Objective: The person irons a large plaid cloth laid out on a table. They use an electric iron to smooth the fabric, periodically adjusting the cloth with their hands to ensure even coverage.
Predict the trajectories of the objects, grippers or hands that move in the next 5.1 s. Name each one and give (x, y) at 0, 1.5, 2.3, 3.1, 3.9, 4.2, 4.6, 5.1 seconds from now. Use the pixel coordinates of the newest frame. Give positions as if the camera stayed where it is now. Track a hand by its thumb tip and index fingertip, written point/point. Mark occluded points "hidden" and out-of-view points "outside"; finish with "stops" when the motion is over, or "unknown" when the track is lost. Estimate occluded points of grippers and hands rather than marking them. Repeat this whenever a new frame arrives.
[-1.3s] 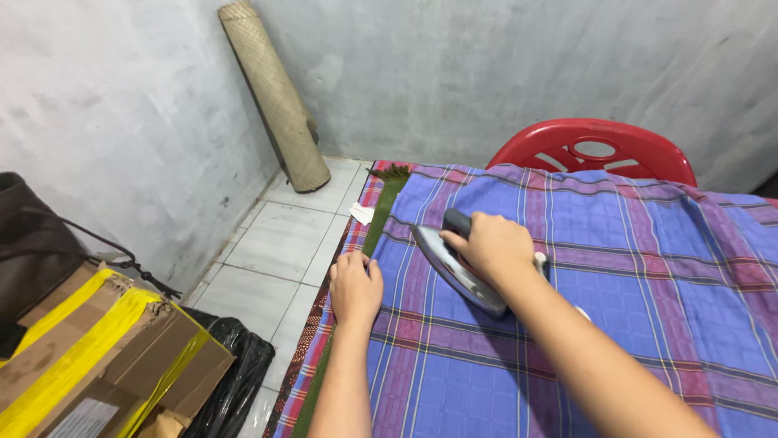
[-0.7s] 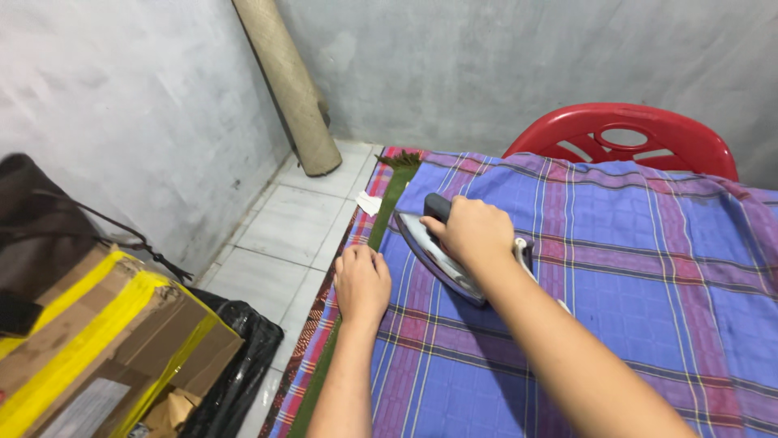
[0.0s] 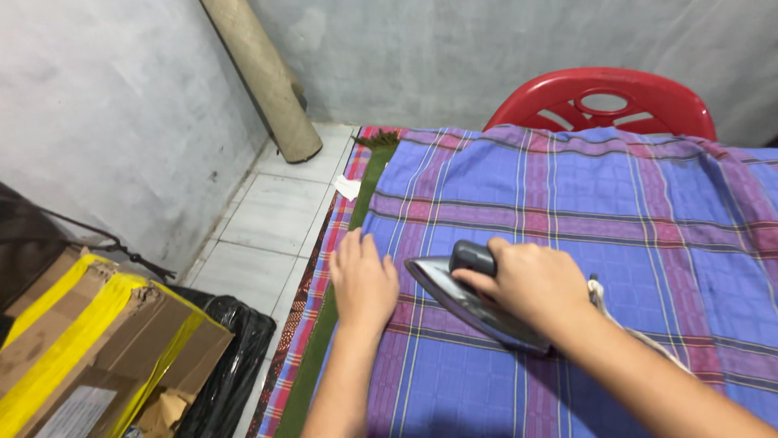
electric iron with dark handle: (484, 296) (553, 253) (441, 295) (440, 326) (540, 360) (534, 331) (532, 306) (548, 350)
left hand: (386, 258)/(367, 236) (416, 265)/(399, 234) (356, 239)/(347, 236) (348, 238)/(341, 251) (376, 233)/(369, 247) (407, 248)/(397, 239) (406, 261)/(397, 239) (412, 267)/(401, 238)
right hand: (458, 276)/(500, 266) (531, 224)/(577, 224) (412, 283)/(454, 265) (408, 316)/(453, 298) (514, 358)/(561, 331) (514, 315)/(566, 302) (505, 285)/(552, 281) (520, 334)/(574, 330)

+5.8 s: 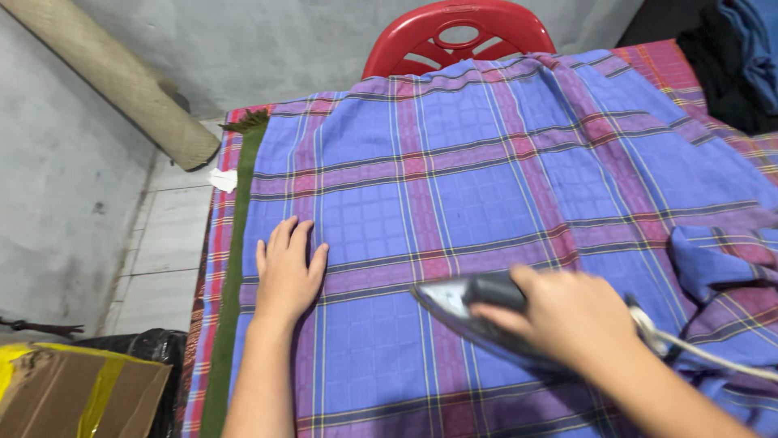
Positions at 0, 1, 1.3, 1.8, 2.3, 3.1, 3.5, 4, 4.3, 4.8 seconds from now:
electric iron with dark handle: (504, 316) (564, 250) (587, 327) (616, 376) (557, 330) (584, 319) (556, 213) (554, 234) (548, 190) (536, 215)
left hand: (324, 247)/(309, 223) (369, 248)/(352, 217) (436, 325)/(434, 315) outside outside (462, 289)/(435, 246) (471, 283)/(438, 238) stops
right hand: (483, 314)/(524, 291) (538, 240)/(582, 223) (571, 338)/(604, 302) (605, 402)/(625, 348) (530, 326)/(571, 297) (558, 314)/(608, 289) (527, 191)/(576, 181) (531, 217)/(581, 207) (526, 166)/(573, 161) (513, 199)/(553, 185)

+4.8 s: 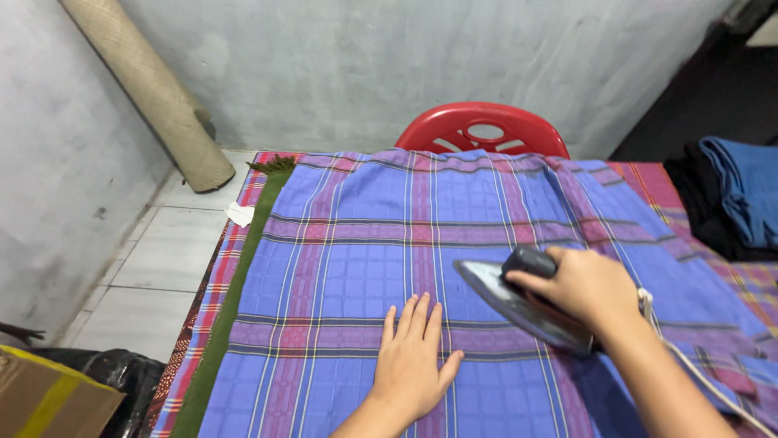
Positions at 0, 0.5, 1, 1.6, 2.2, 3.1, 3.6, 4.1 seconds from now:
electric iron with dark handle: (531, 298) (504, 255) (492, 295) (484, 304) (447, 258) (477, 306) (493, 382) (481, 336)
left hand: (459, 355)/(435, 306) (455, 352)/(432, 304) (458, 349)/(428, 298) (445, 335)/(413, 291) (423, 321)/(396, 283) (399, 307)/(377, 273) stops
right hand: (511, 278)/(549, 271) (482, 230)/(521, 231) (471, 273)/(515, 270) (460, 279)/(502, 280) (423, 230)/(460, 225) (453, 283)/(499, 277) (473, 366)/(523, 360) (457, 319)/(505, 309)

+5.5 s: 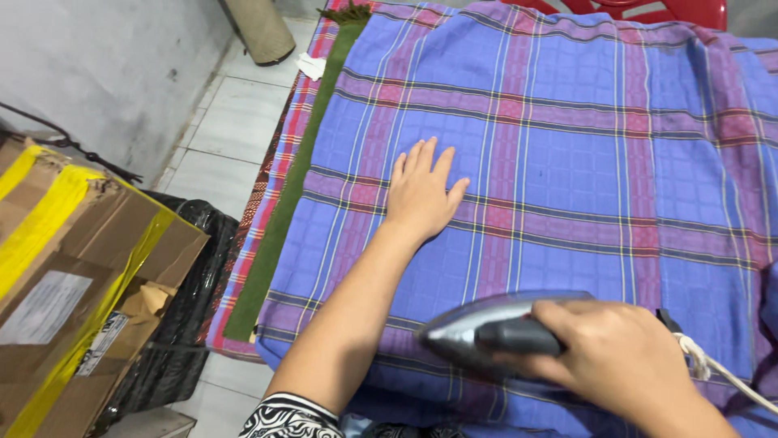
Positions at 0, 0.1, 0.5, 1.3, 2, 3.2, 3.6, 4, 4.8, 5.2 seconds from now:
electric iron with dark handle: (517, 338) (505, 308) (490, 273) (430, 267) (399, 267) (386, 264) (393, 249) (393, 202) (429, 199) (474, 259)
left hand: (464, 182)/(448, 147) (464, 181)/(449, 145) (423, 177)/(418, 143) (349, 166)/(338, 139) (346, 159)/(339, 145) (245, 129)/(278, 130) (297, 132)/(317, 139) (307, 146)/(314, 150) (354, 167)/(338, 140) (357, 159)/(332, 127)
right hand: (502, 355)/(549, 329) (488, 314)/(539, 292) (472, 279)/(517, 257) (409, 271)/(457, 249) (377, 266)/(427, 244) (369, 263)/(404, 240) (378, 242)/(417, 222) (367, 192)/(404, 179) (407, 183)/(448, 173) (452, 246)/(493, 234)

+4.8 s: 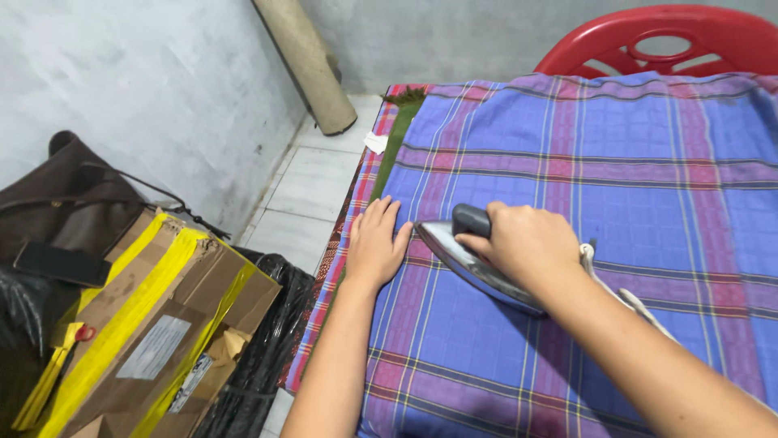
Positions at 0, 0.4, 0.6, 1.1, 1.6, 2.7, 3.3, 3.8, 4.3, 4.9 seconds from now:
electric iron with dark handle: (480, 255) (528, 314) (524, 308) (530, 237) (561, 279) (581, 283) (588, 281) (582, 275) (588, 261) (583, 279)
left hand: (408, 225)/(395, 202) (411, 218)/(389, 189) (411, 207)/(389, 184) (408, 202)/(381, 182) (399, 202)/(385, 191) (390, 212)/(374, 195) (390, 219)/(375, 199) (390, 221)/(373, 198) (393, 220)/(376, 194) (401, 220)/(372, 191)
right hand: (459, 240)/(498, 230) (505, 301)/(547, 290) (503, 291)/(548, 283) (507, 213)/(552, 207) (544, 259)/(598, 259) (563, 270)/(611, 268) (568, 271)/(614, 270) (564, 261)/(614, 258) (566, 247)/(616, 243) (559, 263)/(599, 254)

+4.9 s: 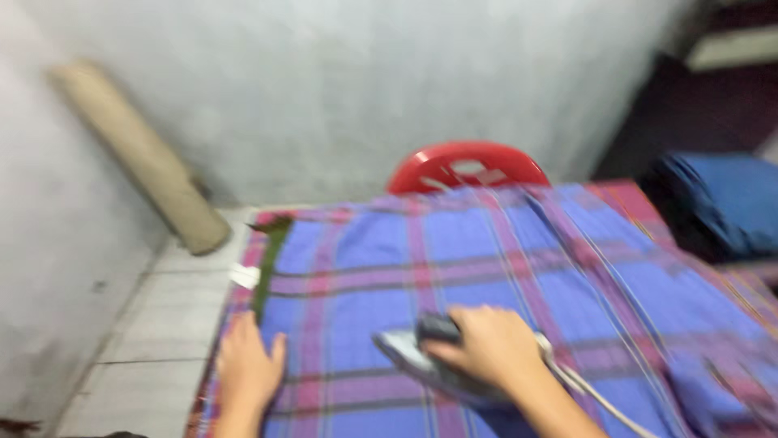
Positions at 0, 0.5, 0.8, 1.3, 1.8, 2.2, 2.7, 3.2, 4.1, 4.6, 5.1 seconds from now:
electric iron with dark handle: (447, 360) (414, 331) (414, 312) (355, 357) (342, 328) (313, 358) (310, 339) (318, 323) (347, 301) (369, 311) (392, 289)
left hand: (281, 336)/(245, 311) (269, 321)/(254, 312) (267, 317)/(256, 316) (266, 321)/(255, 325) (263, 317)/(255, 326) (249, 306)/(240, 309) (232, 302)/(233, 305) (254, 303)/(247, 299) (294, 316)/(264, 292) (320, 328)/(296, 304) (319, 324)/(298, 304)
right hand: (425, 351)/(455, 333) (394, 318)/(430, 300) (387, 298)/(424, 279) (334, 351)/(371, 318) (318, 324)/(353, 299) (287, 362)/(327, 331) (282, 335)/(320, 310) (290, 314)/(329, 290) (322, 286)/(361, 268) (348, 296)/(382, 281) (368, 271)/(408, 261)

